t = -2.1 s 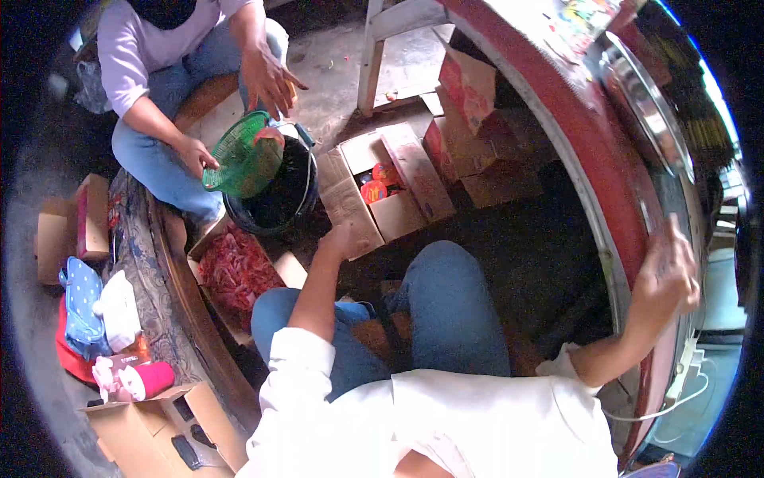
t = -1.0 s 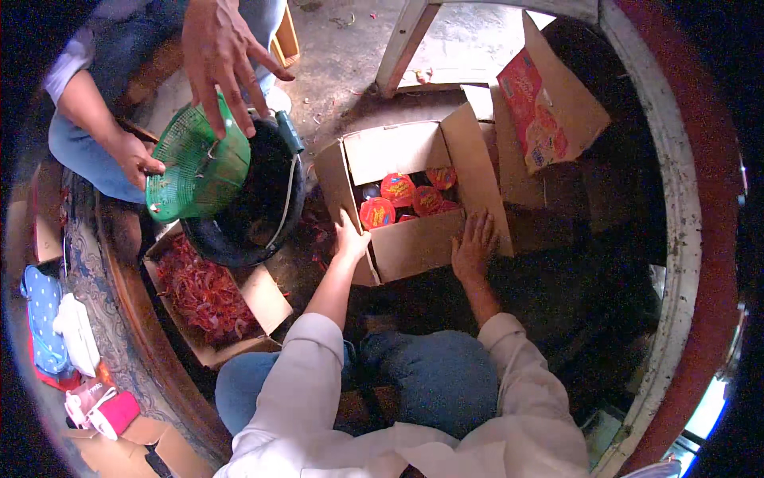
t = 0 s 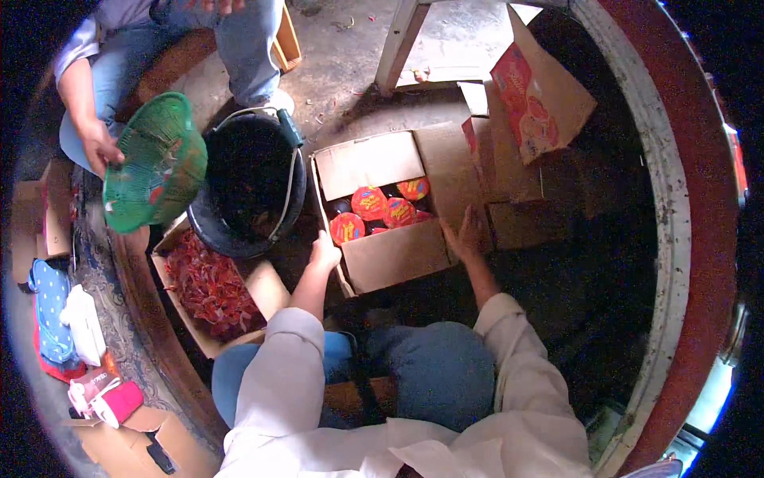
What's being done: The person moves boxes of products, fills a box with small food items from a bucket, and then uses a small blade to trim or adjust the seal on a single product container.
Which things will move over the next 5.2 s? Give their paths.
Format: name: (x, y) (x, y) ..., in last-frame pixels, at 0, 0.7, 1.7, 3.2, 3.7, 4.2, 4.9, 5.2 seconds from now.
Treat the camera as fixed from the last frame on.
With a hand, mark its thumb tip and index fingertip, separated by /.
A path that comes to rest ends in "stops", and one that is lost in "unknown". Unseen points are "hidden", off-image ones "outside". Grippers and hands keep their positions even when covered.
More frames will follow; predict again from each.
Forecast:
cardboard box of red-lidded drink cups: (382, 213) (380, 208) (396, 192) (390, 196) (393, 197) (400, 193) (397, 198) (394, 194)
left hand: (332, 248)/(325, 236) (341, 245)/(337, 240) (385, 235)/(366, 203) (379, 272)/(380, 269) (382, 268)/(383, 263) (388, 266)/(387, 260) (388, 277)/(390, 274) (389, 271)/(388, 274)
right hand: (441, 225)/(469, 205) (438, 209)/(438, 216) (433, 218)/(418, 198) (423, 230)/(432, 232) (424, 149)/(424, 154) (424, 119)/(423, 112) (381, 136)/(391, 123) (384, 144)/(387, 122)

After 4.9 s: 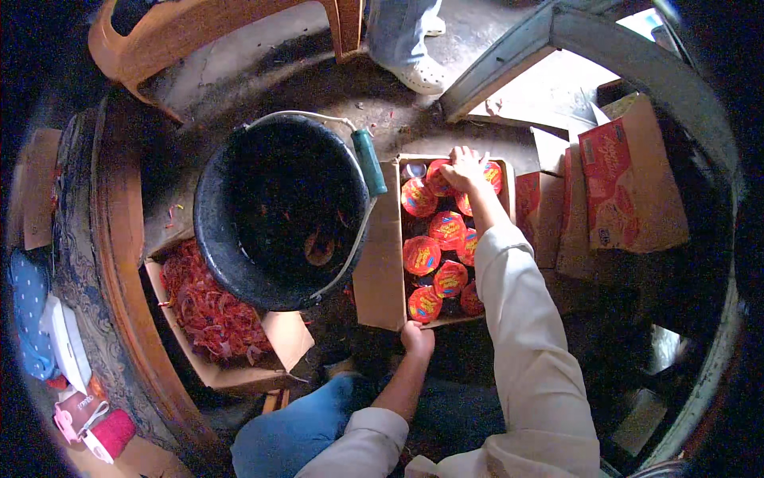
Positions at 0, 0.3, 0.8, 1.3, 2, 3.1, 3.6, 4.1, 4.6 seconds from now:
cardboard box of red-lidded drink cups: (444, 239) (444, 236) (456, 253) (475, 318) (475, 318) (475, 318) (464, 268) (458, 248) (458, 248)
small metal blade: hidden hidden hidden hidden hidden hidden (614, 301) (612, 309) (610, 326)
left hand: (414, 316)/(416, 312) (417, 311)/(416, 314) (424, 280)/(428, 281) unknown
right hand: (442, 166)/(453, 152) (448, 179)/(455, 153) (527, 350)/(540, 328) outside/(600, 473) unknown

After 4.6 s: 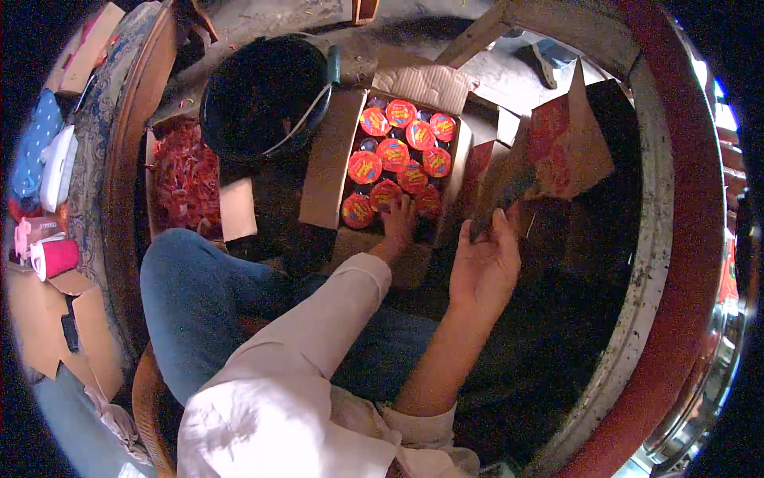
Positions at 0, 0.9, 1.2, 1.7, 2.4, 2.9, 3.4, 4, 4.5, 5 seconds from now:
small metal blade: (504, 201) (530, 192) (510, 182) (354, 133) (170, 117) (193, 114) (181, 124) (190, 130) (192, 135) (199, 127)
drink cup with red Asam Jawa seal: (403, 219) (311, 154) (123, 168) (96, 177) (85, 163) (95, 168) (77, 188) (79, 194) (92, 189) (90, 195)
left hand: (414, 213)/(411, 197) (337, 101)/(330, 69) (121, 93)/(176, 55) (137, 132)/(149, 105) (186, 143)/(146, 105) (205, 161)/(156, 114) (198, 175)/(153, 125) (203, 188)/(157, 128) (221, 190)/(182, 135) (228, 190)/(167, 131)
right hand: (501, 212)/(513, 196) (518, 208)/(536, 189) (493, 192)/(508, 177) (345, 153)/(352, 140) (171, 162)/(166, 149) (197, 161)/(185, 142) (185, 170)/(171, 154) (196, 174)/(181, 159) (195, 183)/(179, 164) (205, 169)/(186, 151)

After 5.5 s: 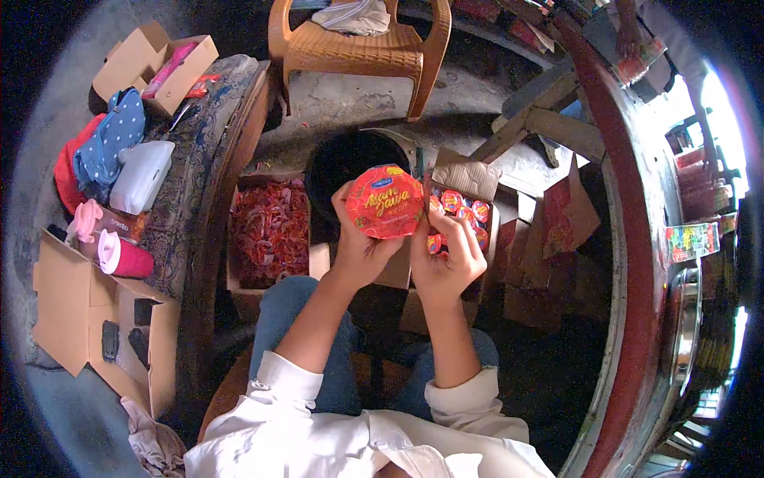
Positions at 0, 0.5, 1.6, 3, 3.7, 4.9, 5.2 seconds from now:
small metal blade: (427, 191) (430, 193) (428, 195) (426, 199) (423, 203) (413, 205) (410, 201)
left hand: (409, 235)/(367, 182) (414, 248)/(373, 179) (410, 247)/(389, 190) (408, 241)/(397, 196) (407, 234)/(398, 191) (401, 237)/(394, 198) (401, 235)/(387, 188)

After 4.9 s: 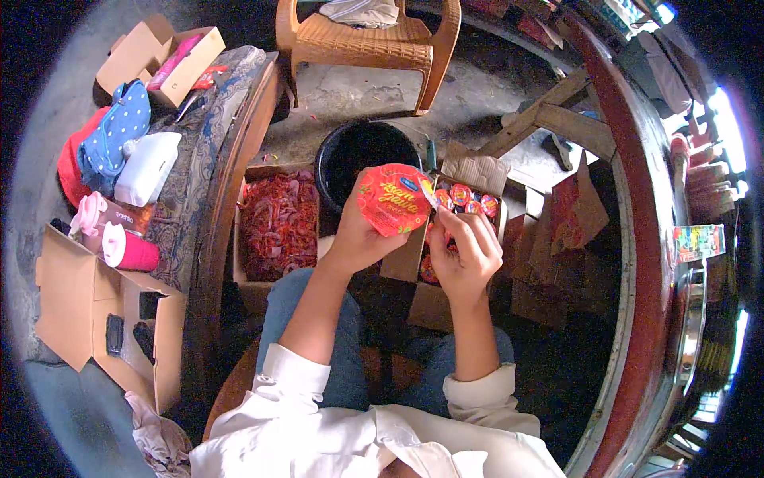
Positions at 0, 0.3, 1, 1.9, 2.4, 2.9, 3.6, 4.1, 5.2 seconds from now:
small metal blade: (430, 197) (427, 193) (446, 193) (443, 190) (424, 197) (418, 204) (418, 199) (418, 196) (440, 187)
left hand: (416, 229)/(410, 190) (417, 228)/(403, 180) (417, 234)/(405, 185) (421, 221)/(402, 169) (417, 219)/(398, 169) (413, 215)/(402, 178) (415, 215)/(402, 175) (416, 220)/(406, 181) (418, 226)/(399, 178)

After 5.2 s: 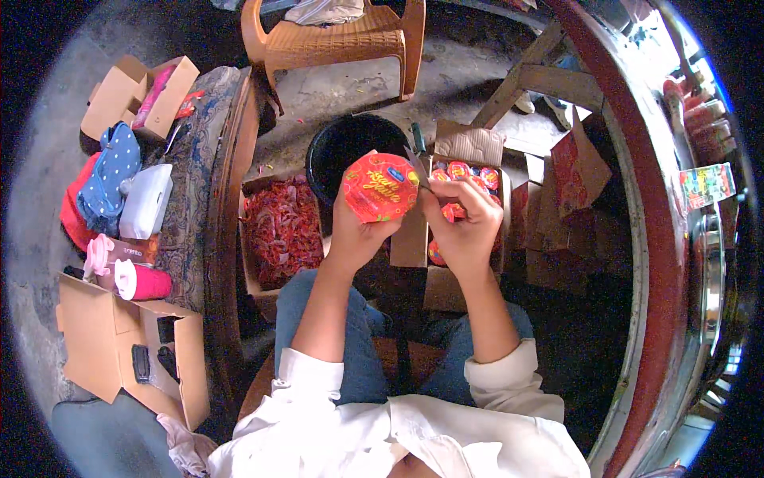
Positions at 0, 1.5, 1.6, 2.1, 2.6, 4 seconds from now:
small metal blade: (418, 168) (403, 186) (403, 183) (424, 177) (443, 162) (431, 163)
right hand: (431, 194)/(435, 184) (426, 203)/(430, 201) (427, 202)/(430, 198) (436, 192)/(440, 184) (449, 190)/(450, 178) (434, 198)/(436, 189)

